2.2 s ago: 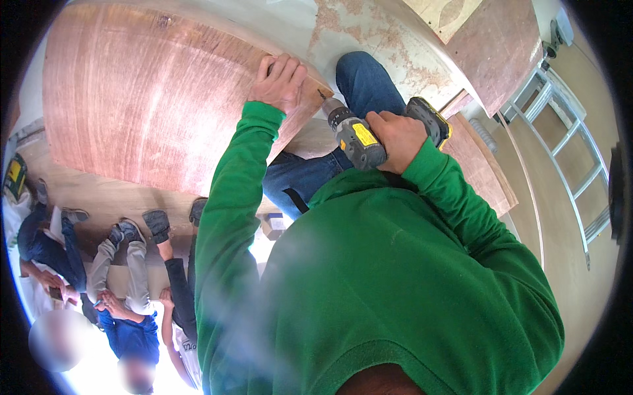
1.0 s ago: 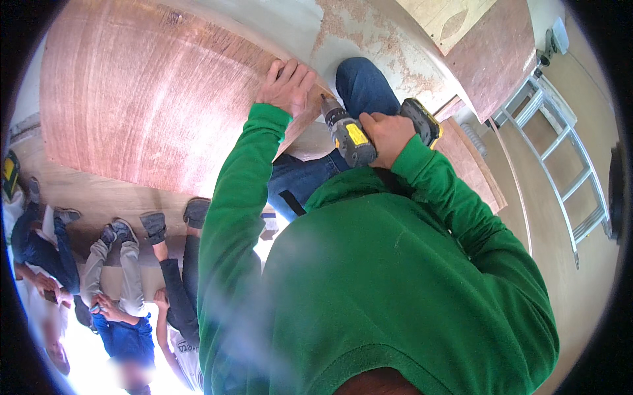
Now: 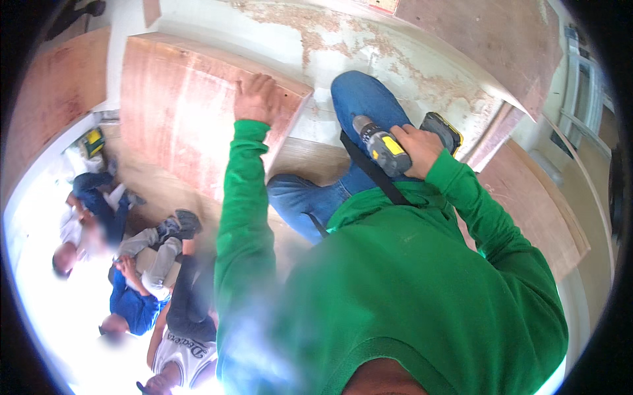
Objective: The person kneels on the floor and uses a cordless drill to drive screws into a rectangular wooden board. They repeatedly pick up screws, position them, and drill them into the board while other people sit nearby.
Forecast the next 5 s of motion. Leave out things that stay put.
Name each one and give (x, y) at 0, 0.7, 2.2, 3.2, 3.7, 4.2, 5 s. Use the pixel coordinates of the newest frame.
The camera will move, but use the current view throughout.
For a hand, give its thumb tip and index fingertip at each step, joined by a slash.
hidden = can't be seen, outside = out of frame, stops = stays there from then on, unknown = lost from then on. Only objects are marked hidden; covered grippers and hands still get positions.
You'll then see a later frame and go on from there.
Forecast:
grey and yellow cordless drill: (386, 151) (387, 142) (392, 96) (393, 76) (375, 85) (370, 68) (380, 77)
left hand: (276, 90)/(273, 81) (246, 76)/(215, 79) (244, 186)/(243, 184) (252, 184)/(248, 177) (265, 194)/(254, 187) (312, 263)/(312, 262) (303, 256)/(306, 258)
right hand: (403, 165)/(395, 134) (401, 164)/(396, 125) (399, 116)/(396, 94) (406, 96)/(403, 83) (391, 105)/(388, 91) (385, 86)/(383, 73) (395, 97)/(391, 77)

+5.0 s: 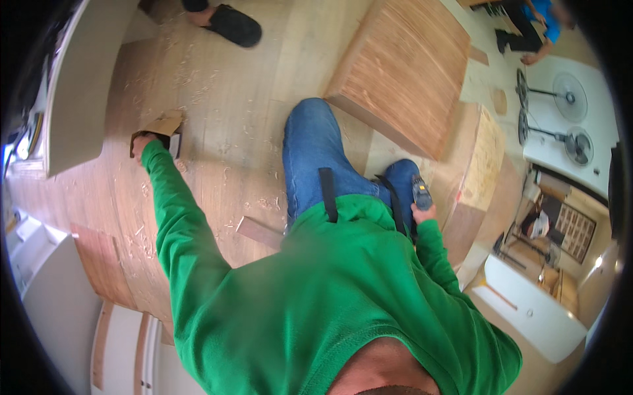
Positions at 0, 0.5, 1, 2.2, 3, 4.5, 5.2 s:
grey and yellow cordless drill: (421, 195) (419, 195) (419, 194) (391, 173) (393, 137) (392, 110) (390, 104)
small black screw: hidden hidden hidden (361, 116) (362, 104) (353, 87) (351, 79)
left hand: (149, 134)/(144, 140) (153, 135)/(145, 138) (156, 131)/(154, 132) (353, 108)/(358, 110) (357, 103)/(364, 103) (348, 97)/(357, 97) (345, 101)/(340, 96)
right hand: (412, 206)/(419, 200) (410, 204)/(416, 197) (410, 204)/(415, 197) (379, 191)/(387, 171) (391, 156)/(394, 139) (388, 128)/(395, 112) (391, 121)/(389, 101)

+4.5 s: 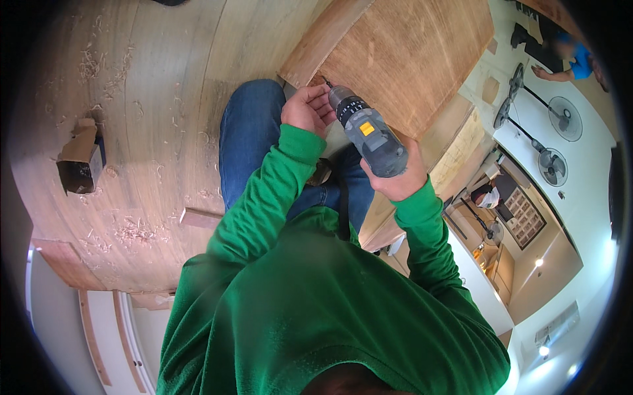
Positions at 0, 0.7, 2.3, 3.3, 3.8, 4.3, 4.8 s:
grey and yellow cordless drill: (371, 136) (370, 135) (371, 124) (342, 204) (329, 213) (323, 212) (345, 238)
left hand: (315, 86)/(328, 87) (309, 94)/(304, 84) (310, 100)/(307, 83) (82, 137)/(78, 140) (71, 115)/(67, 123) (74, 135)/(74, 133) (322, 147)/(322, 140)
right hand: (358, 165)/(373, 136) (364, 162)/(371, 128) (375, 146)/(384, 114) (342, 216)/(346, 202) (331, 230)/(340, 211) (322, 230)/(334, 211) (332, 248)/(357, 232)

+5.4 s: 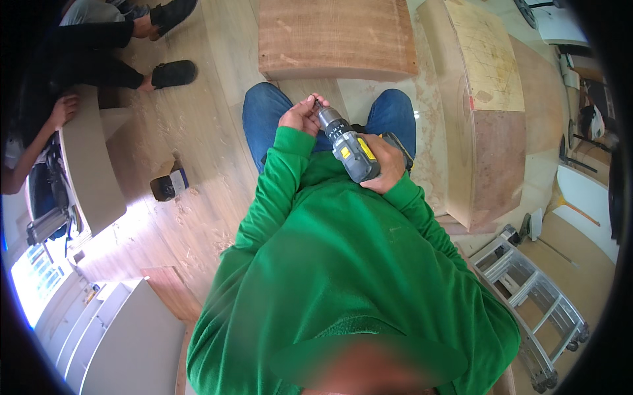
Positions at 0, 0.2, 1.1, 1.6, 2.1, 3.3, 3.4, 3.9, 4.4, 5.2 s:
grey and yellow cordless drill: (354, 153) (353, 148) (337, 79) (333, 71) (334, 64) (335, 66) (334, 64) (354, 82) (349, 132) (352, 138)
small black screw: (316, 100) (314, 98) (306, 73) (289, 65) stops
left hand: (308, 96)/(316, 95) (308, 96)/(315, 95) (308, 79)/(315, 77) (303, 88)/(310, 88) (292, 79)/(300, 84) (302, 81)/(307, 89) (302, 78)/(307, 87) (187, 184)/(185, 183) (175, 185)/(175, 188) (157, 166)/(161, 167)
right hand: (355, 173)/(357, 136) (354, 168)/(355, 134) (337, 92)/(338, 82) (333, 84)/(332, 75) (338, 77)/(337, 67) (346, 73)/(336, 62) (346, 71)/(336, 60) (358, 101)/(355, 90) (355, 144)/(353, 130) (357, 155)/(355, 134)

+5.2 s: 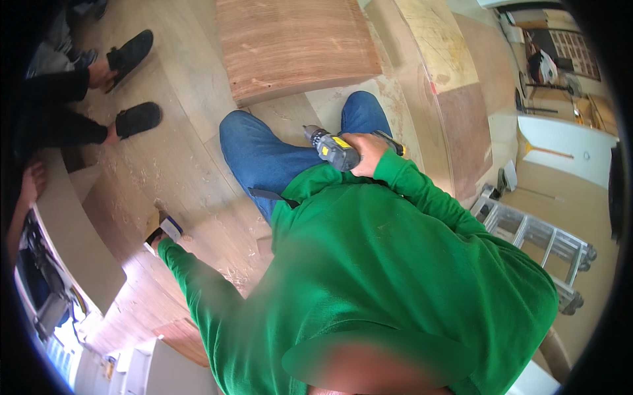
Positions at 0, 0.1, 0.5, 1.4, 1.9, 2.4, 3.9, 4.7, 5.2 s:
grey and yellow cordless drill: (335, 151) (325, 155) (319, 165) (342, 157) (338, 159) (339, 159) (373, 121) (377, 117) (377, 114)
left hand: (137, 221)/(141, 220) (135, 223)/(140, 221) (132, 232)/(138, 227) (157, 225)/(155, 227) (153, 224)/(149, 230) (150, 229)/(155, 235) (321, 89)/(328, 92) (323, 89)/(329, 91) (327, 90)/(333, 93)
right hand: (344, 166)/(337, 146) (337, 168)/(329, 148) (332, 181)/(327, 156) (351, 164)/(345, 146) (352, 170)/(346, 148) (358, 172)/(346, 145) (368, 139)/(366, 125) (371, 133)/(368, 123) (371, 131)/(368, 122)

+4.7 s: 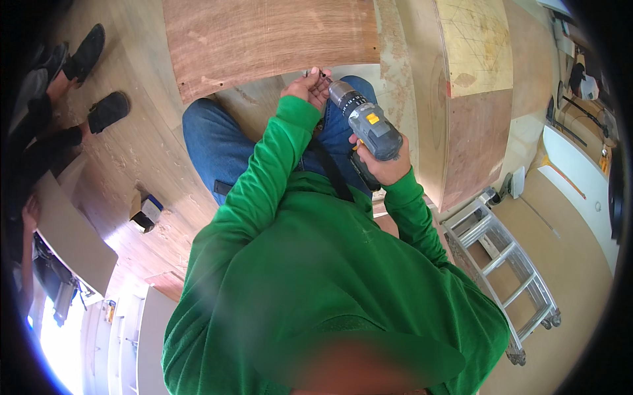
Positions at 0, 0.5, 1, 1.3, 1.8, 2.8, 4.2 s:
grey and yellow cordless drill: (371, 126) (372, 123) (370, 97) (368, 84) (376, 69) (374, 82) (375, 73)
small black screw: (323, 75) (326, 74) (326, 66) (324, 64) (319, 60) (325, 63) hidden
left hand: (313, 68)/(321, 70) (317, 71)/(326, 75) (324, 69)/(330, 69) (325, 72)/(328, 69) (319, 72)/(320, 66) (327, 67)/(325, 61) (330, 74)/(333, 66)
right hand: (357, 148)/(357, 132) (358, 144)/(358, 131) (362, 122)/(368, 113) (360, 108)/(366, 101) (373, 95)/(373, 86) (371, 107)/(374, 97) (377, 93)/(382, 84)

